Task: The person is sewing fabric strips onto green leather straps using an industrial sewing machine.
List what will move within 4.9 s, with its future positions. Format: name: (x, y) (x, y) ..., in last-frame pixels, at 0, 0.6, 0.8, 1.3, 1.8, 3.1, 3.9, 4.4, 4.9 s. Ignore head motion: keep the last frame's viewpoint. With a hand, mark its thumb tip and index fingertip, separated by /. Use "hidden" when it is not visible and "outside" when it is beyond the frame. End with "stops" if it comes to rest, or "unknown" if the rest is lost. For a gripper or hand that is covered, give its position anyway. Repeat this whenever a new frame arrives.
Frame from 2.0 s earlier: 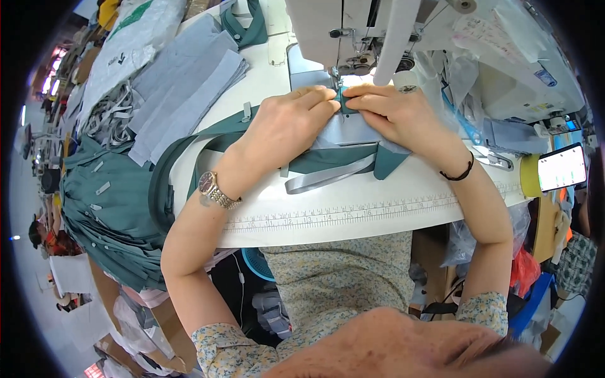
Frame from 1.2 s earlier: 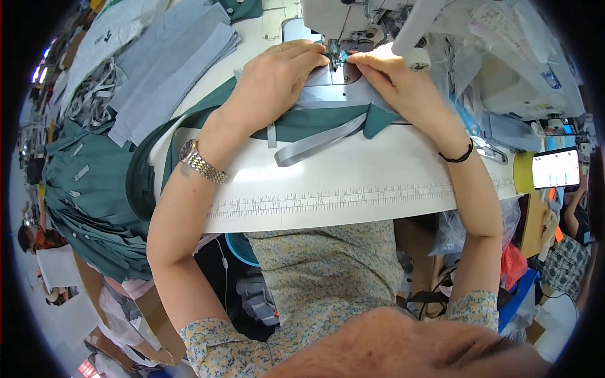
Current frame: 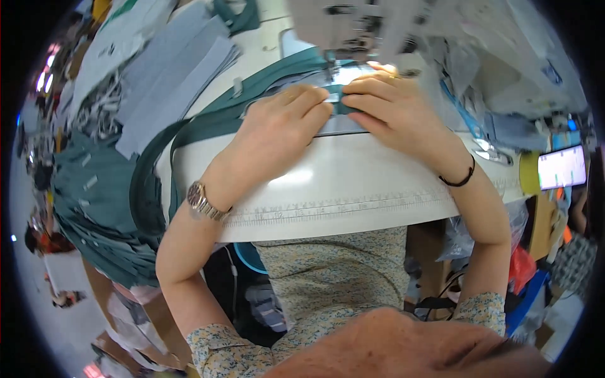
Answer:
green zipper strap loop with grey fabric strip: (236, 112) (240, 115) (241, 117) (241, 127) (231, 134) (224, 124) (226, 114) (245, 102) (228, 103)
left hand: (312, 118)/(322, 105) (341, 116)/(328, 82) (342, 119)/(324, 93) (338, 134)/(325, 109) (337, 137)/(338, 103) (328, 110)/(325, 87) (325, 99)/(327, 74) (325, 116)/(334, 99) (304, 109)/(323, 94)
right hand: (353, 117)/(351, 106) (374, 107)/(364, 95) (375, 111)/(367, 98) (372, 121)/(365, 111) (368, 127)/(361, 119) (361, 115)/(352, 104) (362, 103)/(353, 93) (358, 105)/(354, 98) (358, 99)/(351, 92)

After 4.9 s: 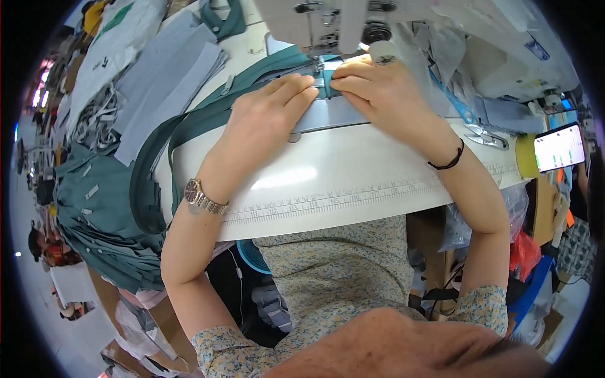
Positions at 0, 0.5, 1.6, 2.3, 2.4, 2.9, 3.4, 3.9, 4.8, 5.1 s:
green zipper strap loop with grey fabric strip: (219, 106) (221, 106) (234, 137) (280, 185) (292, 198) (303, 193) (320, 166) (328, 165) (322, 182) (310, 222)
left hand: (293, 106)/(311, 90) (294, 101)/(316, 82) (279, 116)/(277, 93) (268, 136)/(266, 127) (276, 147)/(275, 132) (277, 147)/(276, 124) (277, 145)/(275, 124) (283, 142)/(280, 123) (182, 126)/(189, 113) (227, 139)/(232, 128)
right hand: (346, 93)/(339, 86) (347, 84)/(338, 75) (353, 79)/(337, 64) (324, 138)/(296, 127) (325, 144)/(297, 131) (331, 142)/(302, 124) (427, 124)/(419, 106) (434, 114)/(428, 100) (397, 237)/(396, 237) (375, 273)/(371, 271)

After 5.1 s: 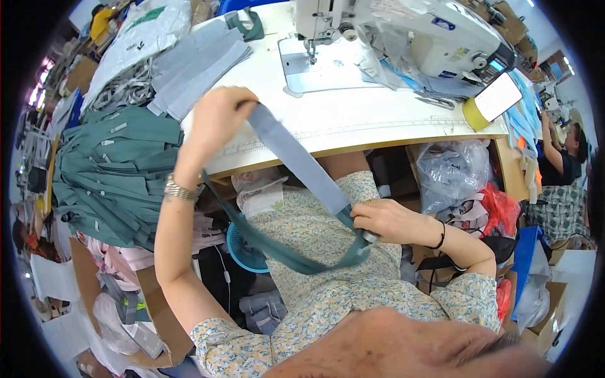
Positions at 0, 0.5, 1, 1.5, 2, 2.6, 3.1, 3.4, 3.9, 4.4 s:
green zipper strap loop with grey fabric strip: (307, 170) (318, 151) (315, 143) (314, 135) (310, 125) (313, 127) (310, 122) (310, 113) (304, 107) (313, 110)
left hand: (249, 102)/(252, 97) (303, 107)/(307, 103) (302, 97)/(307, 88) (300, 93)/(299, 76) (303, 79)/(299, 66) (311, 98)/(311, 78) (305, 91)/(308, 79) (302, 81)/(310, 72) (300, 79)/(307, 72) (317, 86)/(321, 71)
right hand: (366, 230)/(363, 225) (320, 137)/(320, 122) (346, 164)/(322, 157) (327, 118)/(313, 109) (323, 98)/(316, 90) (330, 124)/(321, 112) (325, 111)/(313, 100) (325, 97)/(317, 84) (379, 54)/(379, 55) (394, 88)/(387, 72)

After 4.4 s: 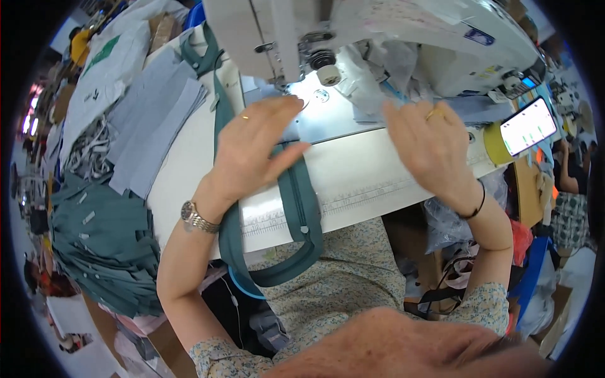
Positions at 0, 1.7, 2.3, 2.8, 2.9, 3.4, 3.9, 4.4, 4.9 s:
green zipper strap loop with grey fabric strip: (291, 170) (292, 157) (275, 164) (298, 184) (293, 198) (312, 192) (300, 168) (299, 166) (293, 165)
left hand: (294, 133)/(296, 112) (279, 115)/(281, 92) (286, 214)/(287, 176) (220, 166)/(240, 142) (242, 160)/(256, 137) (292, 162)/(289, 126) (284, 131)/(278, 101) (288, 147)/(287, 114) (278, 131)/(274, 105)
right hand: (399, 123)/(389, 102) (308, 145)/(293, 124) (262, 150)/(256, 127) (352, 245)/(352, 237) (341, 274)/(339, 269) (327, 186)/(320, 178) (315, 151)/(304, 140) (320, 144)/(305, 118) (325, 180)/(311, 171)

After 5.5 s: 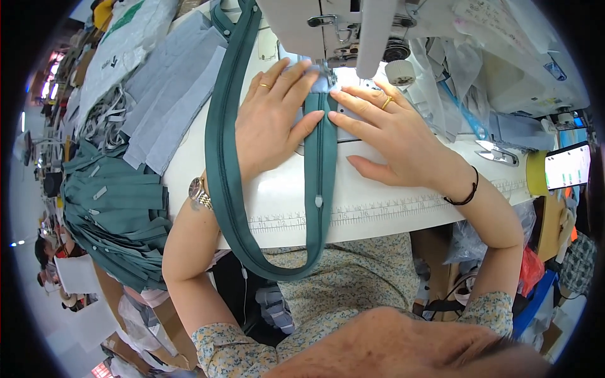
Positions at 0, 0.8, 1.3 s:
left hand: (317, 114)/(317, 74) (301, 136)/(322, 110) (276, 107)/(284, 79)

